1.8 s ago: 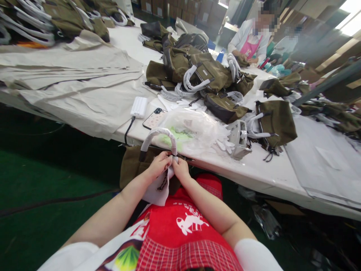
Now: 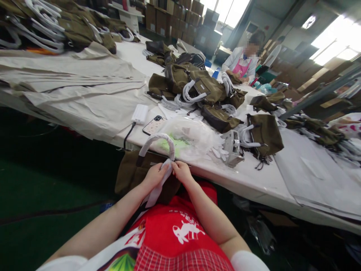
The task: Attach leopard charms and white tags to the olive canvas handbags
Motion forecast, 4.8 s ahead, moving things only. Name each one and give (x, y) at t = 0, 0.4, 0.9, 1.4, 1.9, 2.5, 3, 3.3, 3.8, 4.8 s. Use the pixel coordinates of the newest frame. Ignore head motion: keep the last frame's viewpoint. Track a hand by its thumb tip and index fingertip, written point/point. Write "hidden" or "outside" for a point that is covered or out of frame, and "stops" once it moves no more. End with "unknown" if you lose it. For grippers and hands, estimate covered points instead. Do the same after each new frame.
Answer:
white tissue paper wrap: (159, 184) (157, 185) (160, 183) (159, 184) (159, 184) (158, 187) (154, 188) (157, 187) (163, 173) (154, 186)
left hand: (170, 164)/(167, 171) (169, 164)/(167, 167) (170, 165)/(168, 167) (170, 164)/(168, 166) (170, 165)/(169, 169) (168, 163)/(169, 171) (168, 166)/(167, 173) (163, 181)/(163, 178) (157, 185)/(156, 171) (162, 180)/(161, 184)
right hand: (172, 163)/(171, 170) (203, 156)/(201, 159) (243, 153)/(240, 155) (241, 162)/(240, 165) (182, 163)/(184, 167) (171, 162)/(175, 170) (167, 167)/(167, 173) (162, 174)/(165, 173) (158, 179)/(159, 185) (161, 176)/(163, 183)

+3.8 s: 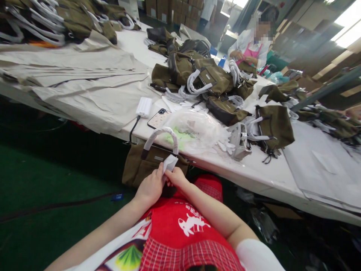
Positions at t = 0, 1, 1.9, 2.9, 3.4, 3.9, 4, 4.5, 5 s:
white tissue paper wrap: (168, 166) (160, 179) (167, 173) (164, 179) (163, 177) (162, 179) (161, 180) (159, 175) (160, 176)
left hand: (163, 177)/(162, 164) (168, 173)/(167, 176) (170, 173)/(168, 176) (171, 174)/(170, 176) (168, 173)/(169, 174) (169, 174)/(168, 176) (169, 174)/(167, 176) (154, 187)/(154, 172) (156, 191)/(163, 182)
right hand: (163, 172)/(165, 178) (166, 169)/(169, 175) (250, 145)/(248, 149) (173, 169)/(176, 172) (167, 172)/(172, 176) (164, 169)/(167, 174) (164, 171)/(167, 175) (160, 179)/(159, 180) (157, 179)/(157, 182)

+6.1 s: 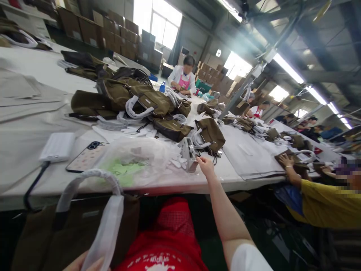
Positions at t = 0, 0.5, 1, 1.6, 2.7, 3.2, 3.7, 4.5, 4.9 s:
olive canvas handbag with white-wrapped handles: hidden hidden (76, 239) (75, 239) (83, 243) hidden hidden (224, 169) (224, 169)
white tissue paper wrap: hidden hidden (107, 241) (109, 240) (107, 244) hidden hidden (230, 161) (230, 161)
right hand: (198, 158)/(198, 160) (199, 157)/(199, 159) (197, 167)/(199, 169) (108, 250)/(118, 249) (123, 225)/(124, 215) unknown

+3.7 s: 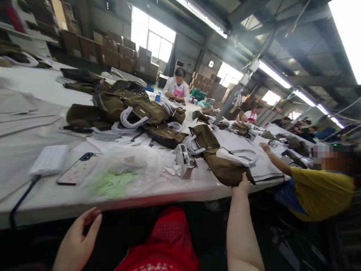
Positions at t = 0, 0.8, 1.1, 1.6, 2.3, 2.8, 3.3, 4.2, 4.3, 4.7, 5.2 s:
olive canvas handbag with white-wrapped handles: (166, 135) (166, 135) (163, 134) (169, 118) outside outside outside outside outside outside outside
left hand: (100, 217)/(96, 213) (97, 182)/(74, 176) (103, 180)/(84, 171) (104, 180)/(86, 170) (54, 221)/(75, 217) (61, 228)/(76, 222) outside/(74, 252) (78, 244)/(78, 246) (75, 243)/(74, 244) (84, 244)/(87, 238) (75, 249)/(80, 238)

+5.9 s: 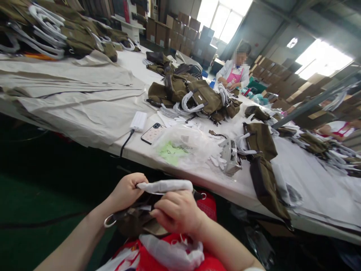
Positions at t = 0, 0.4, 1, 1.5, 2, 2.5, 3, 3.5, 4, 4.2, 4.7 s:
olive canvas handbag with white-wrapped handles: (151, 215) (155, 209) (155, 209) (156, 206) (154, 196) (158, 198) (157, 200) (157, 197) (151, 193) (149, 192) (161, 190)
small light green tag: hidden hidden (171, 149) (177, 139) hidden hidden hidden hidden hidden hidden hidden
left hand: (144, 187)/(147, 190) (146, 189)/(150, 192) (146, 190)/(152, 191) (147, 187)/(152, 186) (157, 181)/(159, 178) (159, 181)/(159, 179) (162, 181)/(160, 180) (162, 180)/(159, 178) (154, 172)/(151, 171) (148, 162)/(148, 165) (140, 174)/(142, 171)
right hand: (159, 209)/(159, 209) (180, 147)/(179, 147) (170, 150)/(174, 151) (178, 142)/(177, 144) (156, 192)/(154, 192) (152, 192)/(153, 195) (159, 187)/(157, 191) (159, 187)/(157, 186) (168, 183)/(163, 186) (184, 183)/(177, 178) (185, 170)/(185, 174)

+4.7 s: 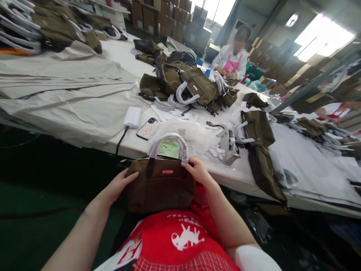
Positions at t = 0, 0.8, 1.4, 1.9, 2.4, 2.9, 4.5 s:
olive canvas handbag with white-wrapped handles: (161, 184) (166, 180) (168, 185) (168, 193) stops
left hand: (138, 171)/(140, 168) (150, 161)/(144, 163) (150, 147)/(156, 160) (169, 171)/(166, 175) (163, 172)/(164, 173) (162, 175)/(164, 178) (163, 186)/(172, 180)
right hand: (183, 163)/(184, 167) (198, 165)/(196, 163) (196, 167)/(185, 174) (174, 189)/(172, 199) (162, 191)/(162, 188) (162, 187)/(159, 187) (158, 193)/(159, 196)

